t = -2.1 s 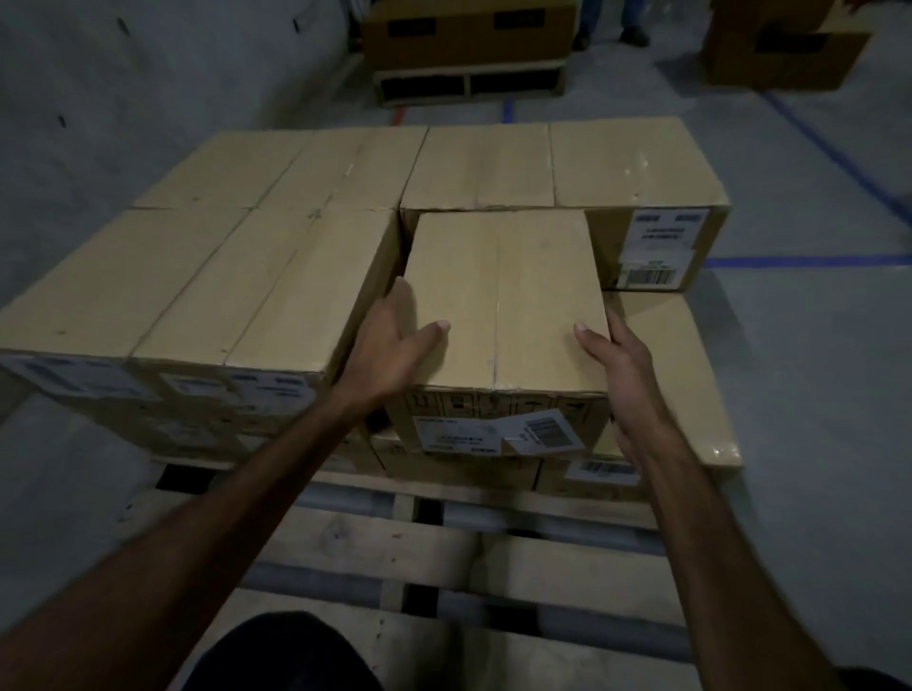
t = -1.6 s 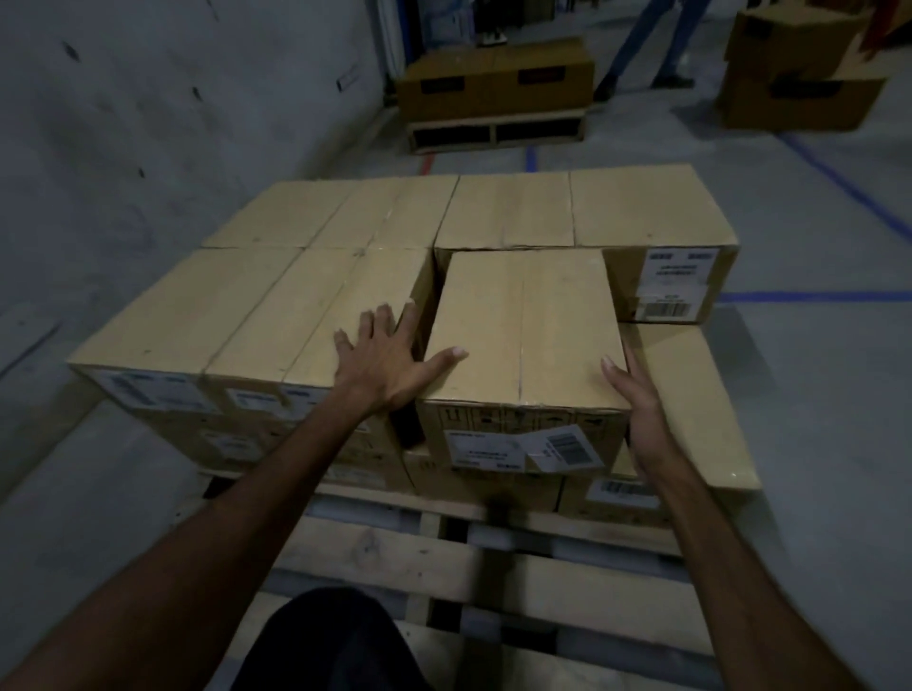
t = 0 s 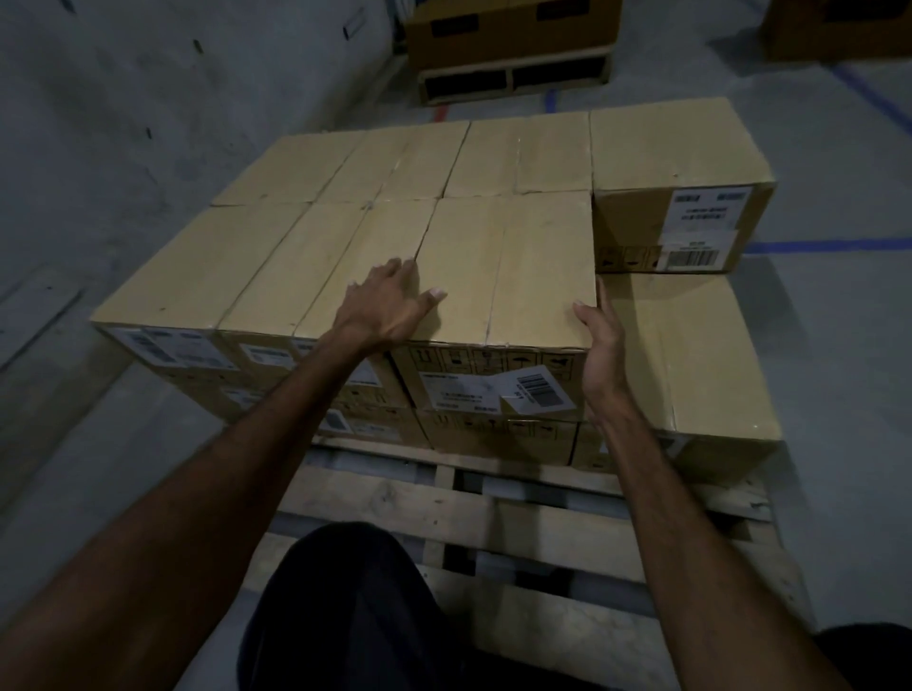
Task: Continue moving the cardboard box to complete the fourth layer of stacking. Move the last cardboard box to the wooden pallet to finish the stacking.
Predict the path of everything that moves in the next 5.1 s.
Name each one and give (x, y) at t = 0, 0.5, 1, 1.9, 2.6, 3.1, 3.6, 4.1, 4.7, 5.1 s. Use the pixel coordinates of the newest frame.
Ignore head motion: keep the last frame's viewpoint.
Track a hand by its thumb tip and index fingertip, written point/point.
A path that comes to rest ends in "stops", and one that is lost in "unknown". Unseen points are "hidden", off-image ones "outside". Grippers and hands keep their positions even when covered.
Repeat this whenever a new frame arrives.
cardboard box with crooked barcode label: (499, 296) (496, 296) (499, 297) (504, 294) (495, 295) (498, 294) (494, 293) (492, 248) stops
left hand: (439, 287)/(411, 258) (441, 286)/(412, 270) (514, 375)/(520, 294) (545, 372)/(544, 283) (556, 359)/(550, 272) (555, 356)/(548, 272) (548, 327)/(543, 270) (431, 144)/(408, 139) unknown
right hand: (570, 307)/(576, 278) (583, 293)/(588, 284) (591, 418)/(578, 379) (594, 219)/(603, 196) (538, 198)/(564, 194) (539, 198)/(564, 193) (531, 201)/(557, 182) (617, 92)/(650, 99) unknown

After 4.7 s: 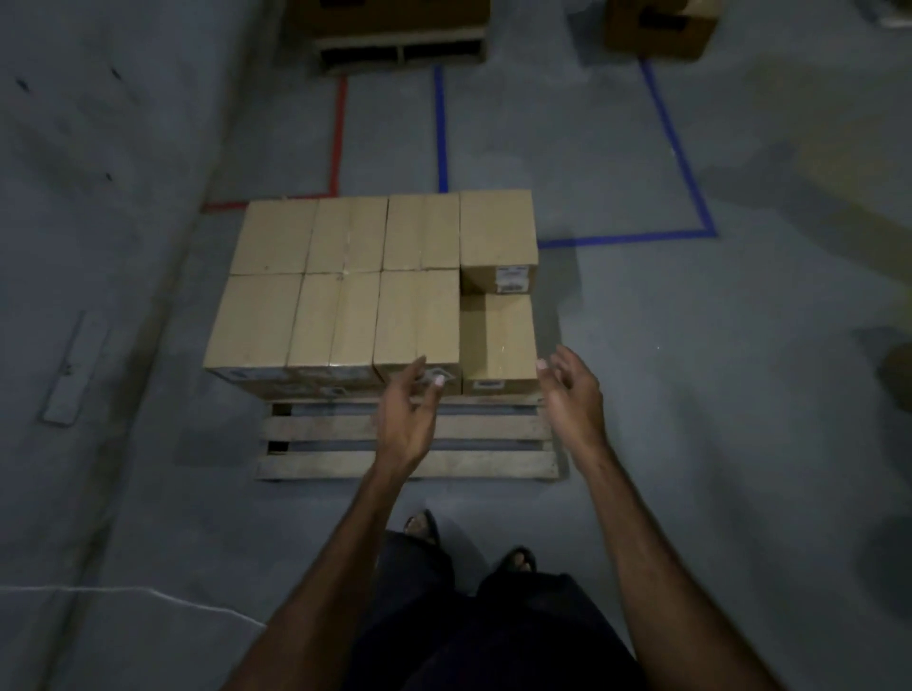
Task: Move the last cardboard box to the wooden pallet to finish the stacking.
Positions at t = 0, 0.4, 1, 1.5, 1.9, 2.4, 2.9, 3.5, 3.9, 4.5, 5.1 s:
left hand: (441, 374)/(423, 354) (486, 366)/(468, 341) (617, 383)/(614, 357) (911, 457)/(897, 417) outside outside outside outside outside outside outside
right hand: (538, 365)/(556, 347) (581, 358)/(604, 343) (711, 472)/(746, 473) outside outside outside outside outside outside outside outside

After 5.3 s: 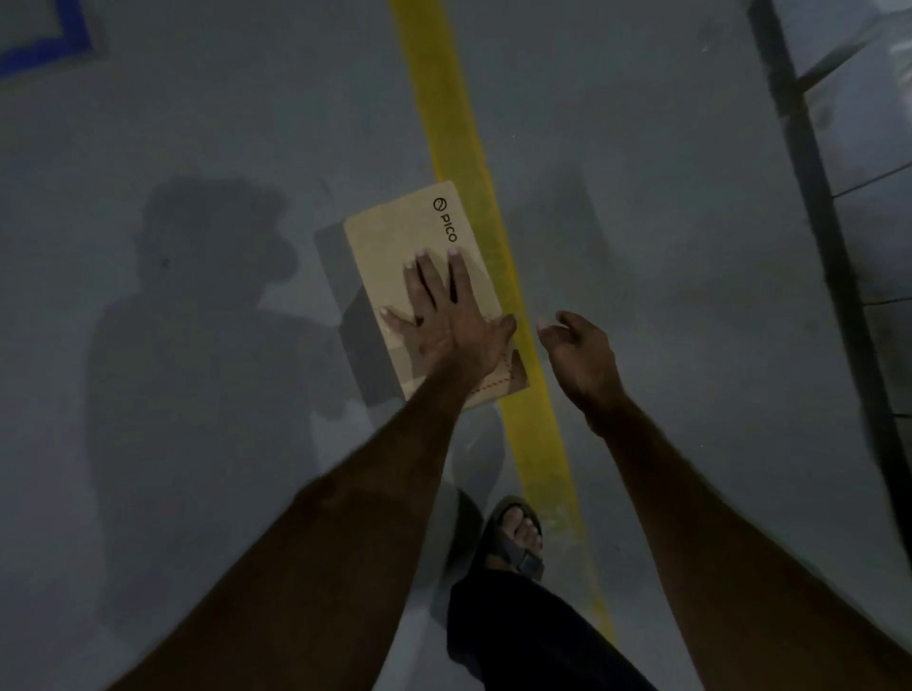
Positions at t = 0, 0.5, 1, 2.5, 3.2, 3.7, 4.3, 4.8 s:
taped cardboard box with PICO logo: (435, 296) (382, 322) (353, 336) hidden hidden hidden hidden hidden
left hand: (517, 315)/(451, 254) (397, 350)/(334, 288) (281, 343)/(267, 314) unknown
right hand: (543, 320)/(561, 314) (461, 307)/(485, 297) (400, 319)/(431, 309) unknown

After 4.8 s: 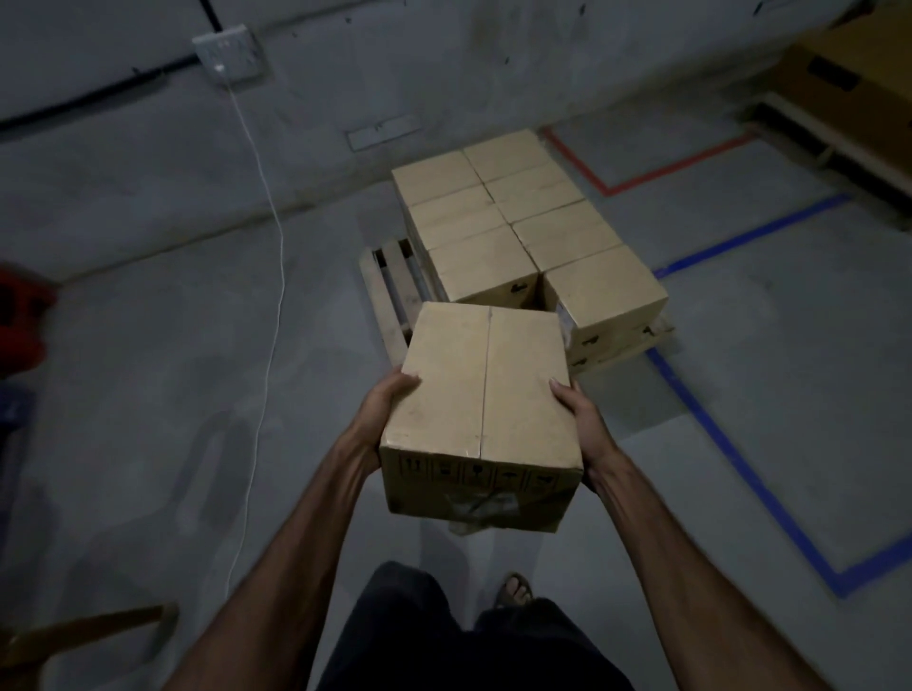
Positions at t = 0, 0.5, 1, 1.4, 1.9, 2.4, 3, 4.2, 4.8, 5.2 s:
taped cardboard box with PICO logo: (484, 410) (484, 331) (499, 315) (508, 334) (515, 337) (516, 334) (513, 322) stops
left hand: (417, 382)/(429, 381) (434, 291)/(445, 282) (470, 274)/(479, 270) (484, 305)/(490, 301) (495, 309)/(499, 304) (495, 311)/(491, 286) (491, 311)/(488, 284) (484, 327)/(471, 304) (481, 312)/(465, 305) (481, 311)/(459, 307)
right hand: (544, 383)/(544, 375) (527, 310)/(538, 316) (522, 306)/(542, 315) (520, 331)/(548, 343) (518, 345)/(545, 356) (503, 358)/(540, 364) (496, 346)/(532, 351) (522, 329)/(549, 328) (620, 273)/(631, 269) (617, 266)/(631, 264)

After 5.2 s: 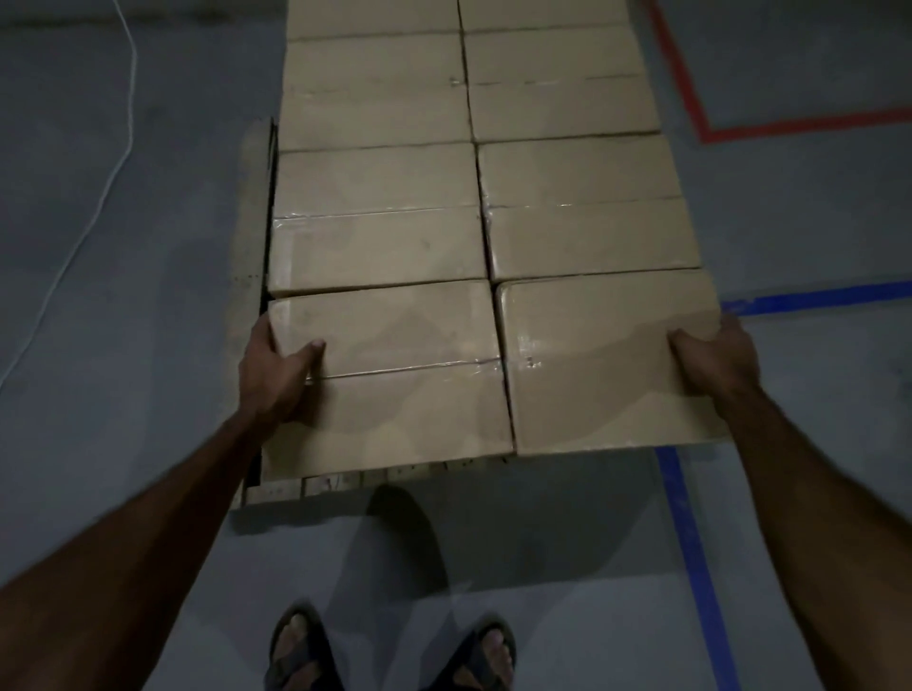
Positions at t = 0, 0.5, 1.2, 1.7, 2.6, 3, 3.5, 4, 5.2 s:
left hand: (319, 340)/(282, 312) (337, 331)/(295, 310) (331, 302)/(288, 287) (332, 298)/(297, 280) (342, 297)/(295, 285) (369, 292)/(309, 258) (352, 114)/(292, 90) (374, 126)/(298, 95) (458, 185)/(415, 140)
right hand: (668, 328)/(702, 324) (659, 326)/(729, 318) (674, 280)/(696, 275) (658, 267)/(672, 259) (645, 292)/(678, 272) (601, 305)/(633, 265) (575, 113)/(619, 76) (570, 114)/(630, 92) (516, 167)/(551, 134)

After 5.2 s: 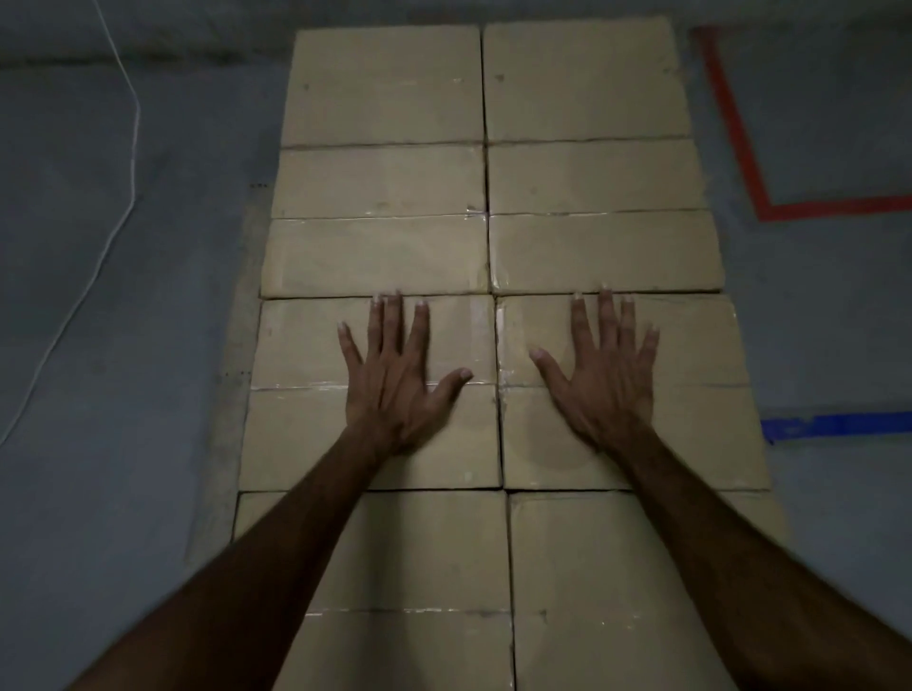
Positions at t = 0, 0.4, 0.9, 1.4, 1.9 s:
left hand: (467, 364)/(419, 298) (484, 341)/(437, 273) (492, 396)/(448, 331) outside/(418, 615) outside/(421, 605)
right hand: (540, 344)/(586, 294) (516, 316)/(557, 267) (514, 375)/(545, 330) (527, 689)/(566, 597) (525, 682)/(561, 588)

